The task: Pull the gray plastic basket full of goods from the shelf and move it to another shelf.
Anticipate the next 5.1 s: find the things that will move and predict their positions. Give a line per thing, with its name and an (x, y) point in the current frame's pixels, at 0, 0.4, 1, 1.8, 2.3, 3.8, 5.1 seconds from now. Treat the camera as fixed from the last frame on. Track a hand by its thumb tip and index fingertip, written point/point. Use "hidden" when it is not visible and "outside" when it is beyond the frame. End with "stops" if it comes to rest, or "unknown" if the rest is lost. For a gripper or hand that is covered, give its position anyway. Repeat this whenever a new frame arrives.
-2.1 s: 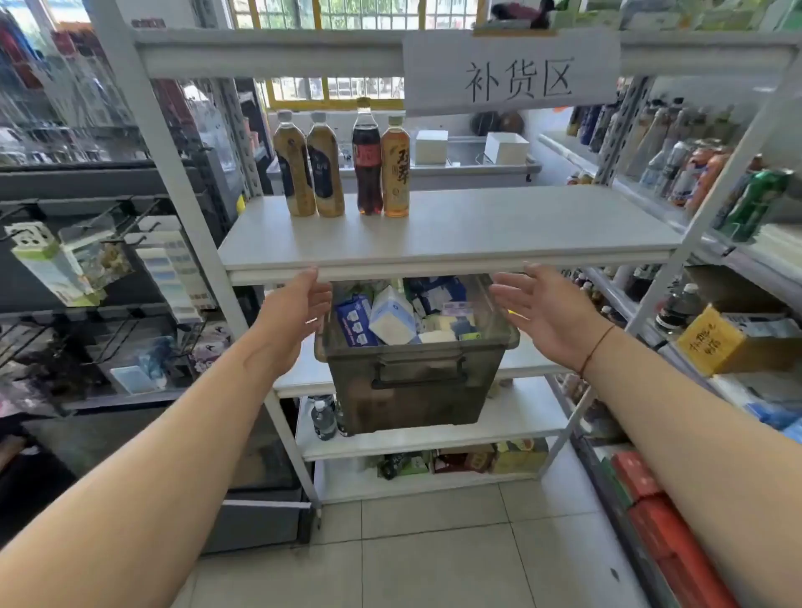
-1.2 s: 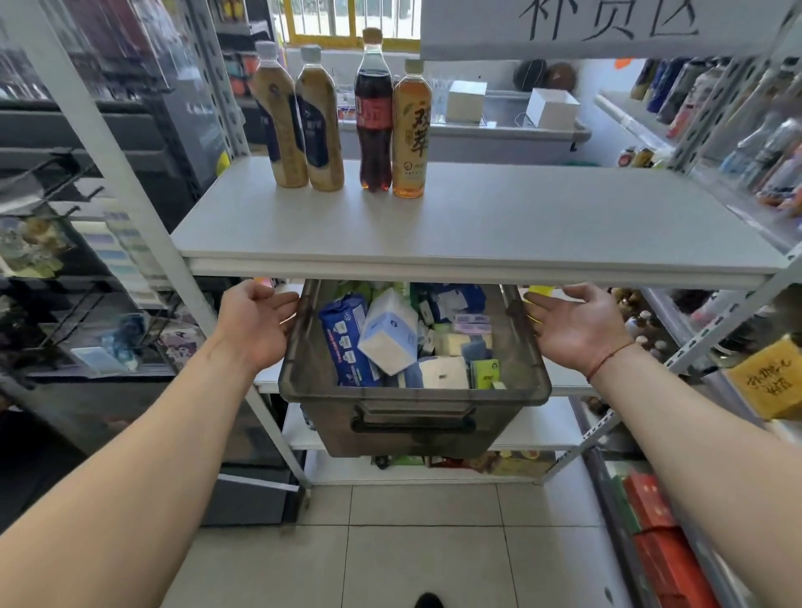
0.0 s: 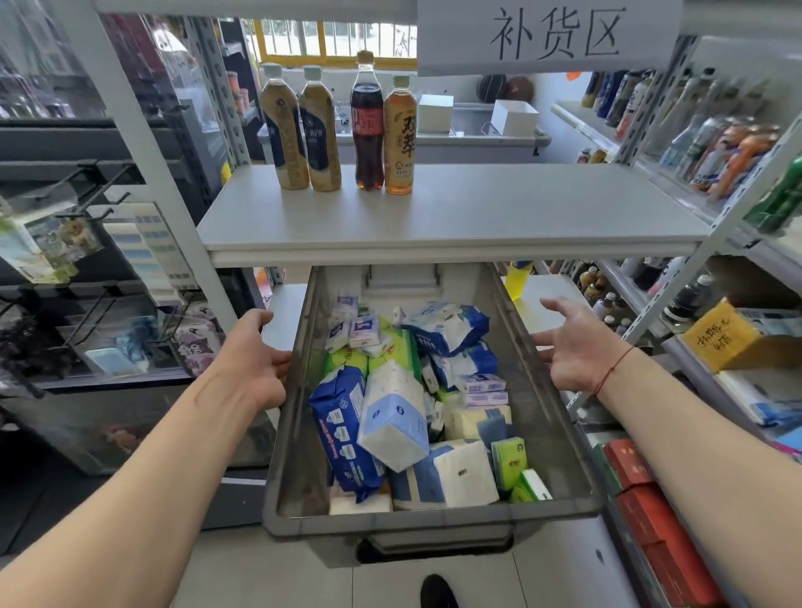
gray plastic basket: (420, 407) (422, 465) (428, 539) outside outside outside hidden
white and light blue tissue pack: (392, 416) (387, 484) (410, 591) outside outside outside hidden
green tissue pack: (345, 365) (324, 428) outside outside outside hidden hidden
green tissue pack: (396, 352) (384, 406) (380, 518) outside outside outside hidden
blue wet wipes pack: (343, 430) (333, 513) outside outside outside outside hidden
blue floral wet wipes pack: (445, 326) (440, 376) (421, 447) outside outside outside hidden
left hand: (285, 313)/(319, 350) (249, 372)/(280, 398) outside unknown
right hand: (533, 303)/(506, 338) (526, 337)/(503, 380) (464, 345)/(459, 387) (265, 556)/(287, 579) (288, 559)/(276, 578) outside unknown

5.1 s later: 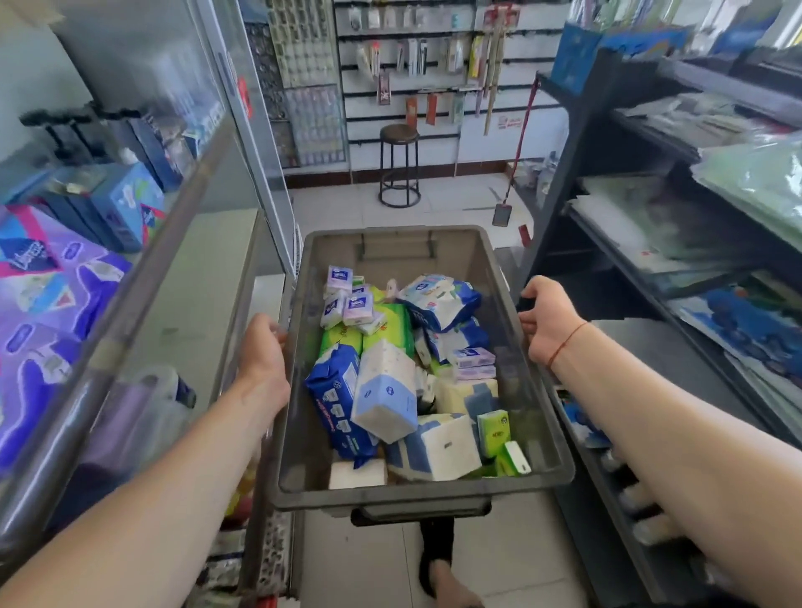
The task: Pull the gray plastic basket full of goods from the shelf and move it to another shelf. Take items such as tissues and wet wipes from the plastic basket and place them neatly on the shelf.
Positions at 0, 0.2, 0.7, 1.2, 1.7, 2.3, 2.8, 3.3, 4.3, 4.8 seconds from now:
gray plastic basket: (414, 370) (407, 302) (384, 225) (371, 199) (361, 239) (368, 330) (356, 346) (349, 338) stops
white and light blue tissue pack: (385, 391) (383, 318) (369, 234) (359, 206) (359, 250) (362, 341) (350, 357) (343, 351) (334, 350) (337, 348)
green tissue pack: (341, 340) (344, 285) (335, 219) (332, 199) (326, 247) (334, 336) (328, 349) (323, 341) stops
green tissue pack: (390, 326) (385, 272) (367, 208) (356, 189) (347, 233) (354, 322) (346, 338) (341, 331) stops
blue wet wipes pack: (338, 404) (347, 327) (340, 241) (337, 212) (339, 258) (342, 344) (332, 359) (326, 352) (319, 347) (317, 345)
blue floral wet wipes pack: (439, 301) (425, 254) (397, 193) (381, 175) (365, 217) (370, 307) (363, 324) (358, 317) stops
left hand: (276, 328)/(276, 335) (295, 265)/(300, 266) (302, 189)/(307, 191) (306, 176)/(313, 175) (309, 223)/(318, 226) (313, 315)/(322, 323) (310, 338)/(317, 344) (306, 328)/(313, 337) (312, 322)/(306, 333) (322, 307)/(317, 311)
right hand: (519, 297)/(519, 307) (489, 235)/(486, 243) (443, 164)/(440, 171) (414, 151)/(407, 154) (403, 197)/(399, 200) (399, 291)/(398, 295) (388, 316)/(387, 315) (380, 315)/(379, 313) (370, 317)/(368, 321) (359, 297)/(356, 298)

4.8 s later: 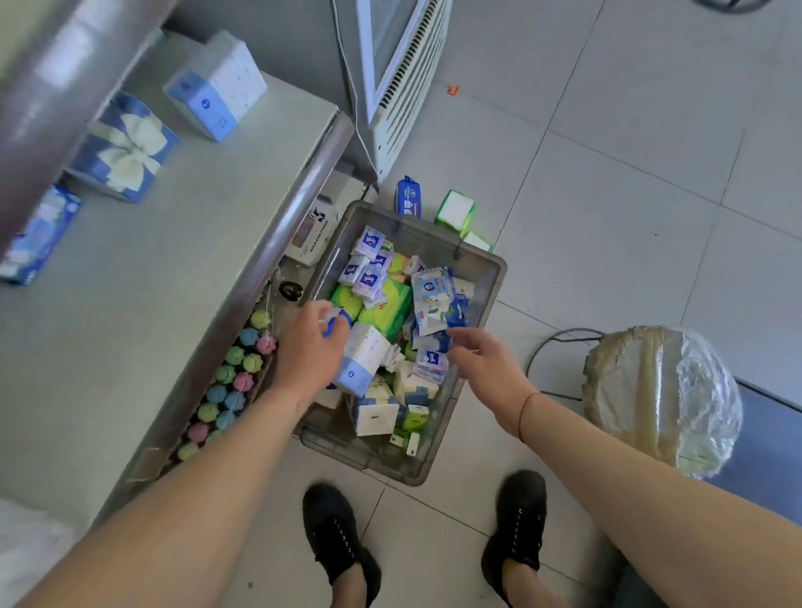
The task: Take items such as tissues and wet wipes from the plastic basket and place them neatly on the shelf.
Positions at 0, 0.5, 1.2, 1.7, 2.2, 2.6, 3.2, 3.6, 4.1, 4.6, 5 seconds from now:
white and light blue tissue pack: (360, 357) (360, 357) (360, 357) (360, 357) (360, 357) (360, 357) (360, 357) (362, 355) (366, 344) (333, 259) (313, 238)
left hand: (343, 317)/(332, 307) (332, 384)/(341, 395) (306, 282)/(317, 290) (313, 306)/(316, 308) (350, 320)/(348, 323) (356, 324)/(352, 325) (373, 325)/(359, 328) (380, 371)/(335, 379) (390, 350)/(349, 362) (371, 291)/(312, 287) (340, 276)/(268, 286)
right hand: (454, 348)/(449, 329) (492, 401)/(468, 392) (377, 200)/(365, 208) (347, 256)/(339, 264) (366, 242)/(360, 250) (393, 248)/(388, 258) (405, 270)/(392, 277) (396, 283)/(379, 288) (387, 290)/(361, 281) (390, 254)/(340, 210) (355, 224)/(316, 180)

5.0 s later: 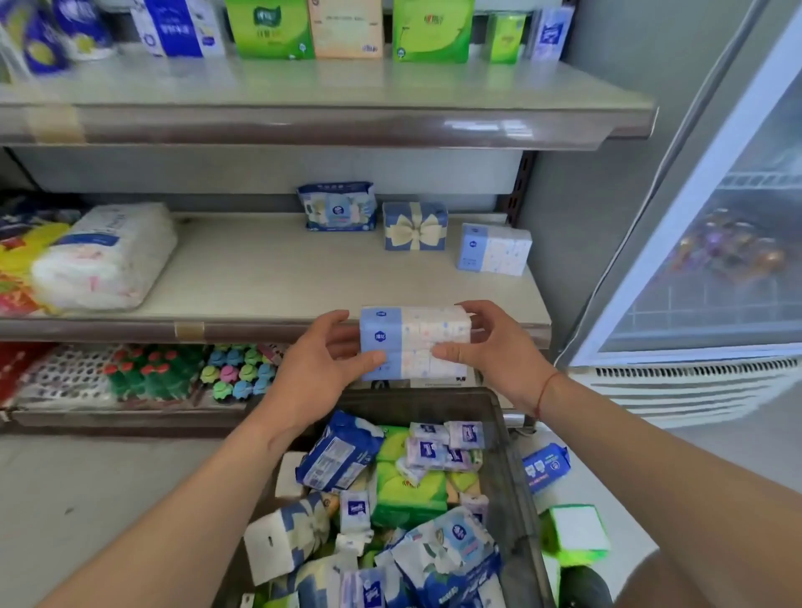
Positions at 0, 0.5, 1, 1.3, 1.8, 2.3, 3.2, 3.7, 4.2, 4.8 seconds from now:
white and light blue tissue pack: (415, 342) (499, 261) (501, 254) stops
green tissue pack: (393, 443) (393, 443) (393, 443) (393, 443) (393, 443) (393, 443) (389, 445) (395, 445) (364, 447) (282, 359)
green tissue pack: (410, 494) (410, 494) (410, 494) (410, 494) (410, 494) (410, 494) (410, 490) (406, 488) (444, 450) (450, 360)
left hand: (382, 354)/(351, 311) (423, 351)/(420, 345) (404, 343)/(406, 337) (402, 348)/(403, 341) (385, 348)/(388, 339) (377, 412)/(378, 404) (407, 465)/(374, 423) (410, 465)/(393, 430) (356, 464)/(351, 422) (258, 360)/(262, 334)
right hand: (436, 350)/(454, 309) (511, 265)/(533, 246) (515, 259)/(528, 238) (517, 265)/(532, 242) (452, 344)/(449, 339) (436, 436)/(428, 429) (421, 508)/(429, 454) (427, 507)/(422, 456) (443, 431)/(440, 408) (466, 326)/(454, 337)

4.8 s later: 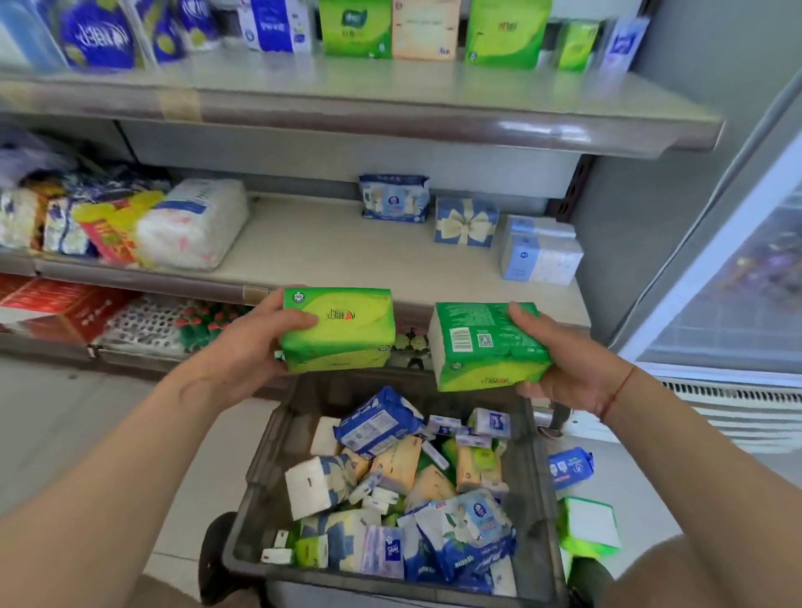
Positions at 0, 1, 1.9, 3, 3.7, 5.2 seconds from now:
green tissue pack: (337, 328) (428, 124) (504, 36) (514, 30) outside outside
green tissue pack: (489, 346) (538, 254) (525, 236) (532, 212) (522, 217) (510, 48)
left hand: (320, 325)/(323, 304) (404, 80)/(401, 62) (506, 2)/(493, 14) outside (510, 153)/(500, 189) (507, 31)/outside
right hand: (507, 315)/(494, 326) (573, 221)/(536, 231) (538, 199)/(524, 204) (591, 161)/(553, 180) (589, 165)/(554, 177) (678, 13)/(629, 16)

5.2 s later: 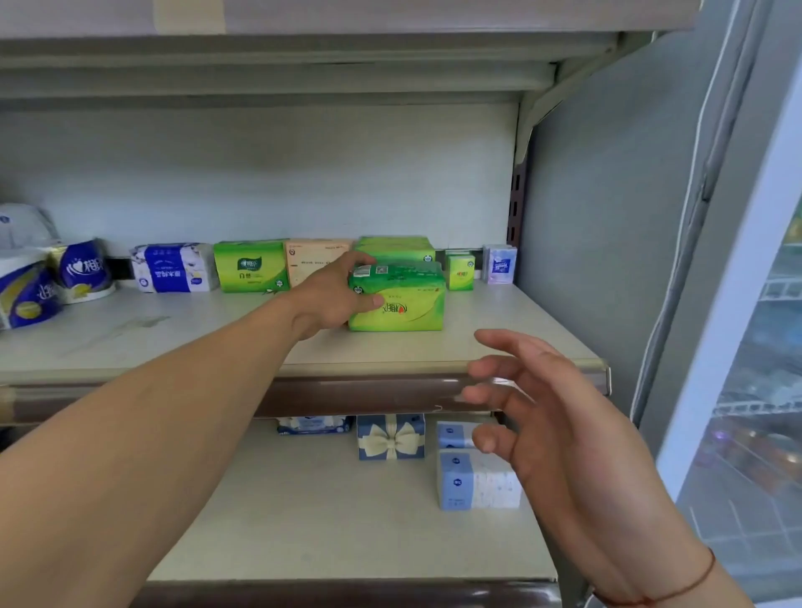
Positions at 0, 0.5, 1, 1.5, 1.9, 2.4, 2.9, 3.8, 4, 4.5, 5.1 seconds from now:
blue wet wipes pack: outside outside outside outside outside outside outside outside outside (241, 487) (249, 524)
blue floral wet wipes pack: hidden hidden hidden outside outside outside outside outside outside (356, 581) (345, 580)
left hand: (384, 296)/(376, 259) (372, 272)/(358, 258) (257, 484)/(275, 478) outside outside outside outside outside outside (241, 523)/(214, 492) (300, 555)/(300, 524)
right hand: (516, 355)/(471, 342) (500, 381)/(453, 362) (444, 513)/(397, 499) outside outside outside outside outside outside (390, 566)/(383, 545) (380, 555)/(377, 544)

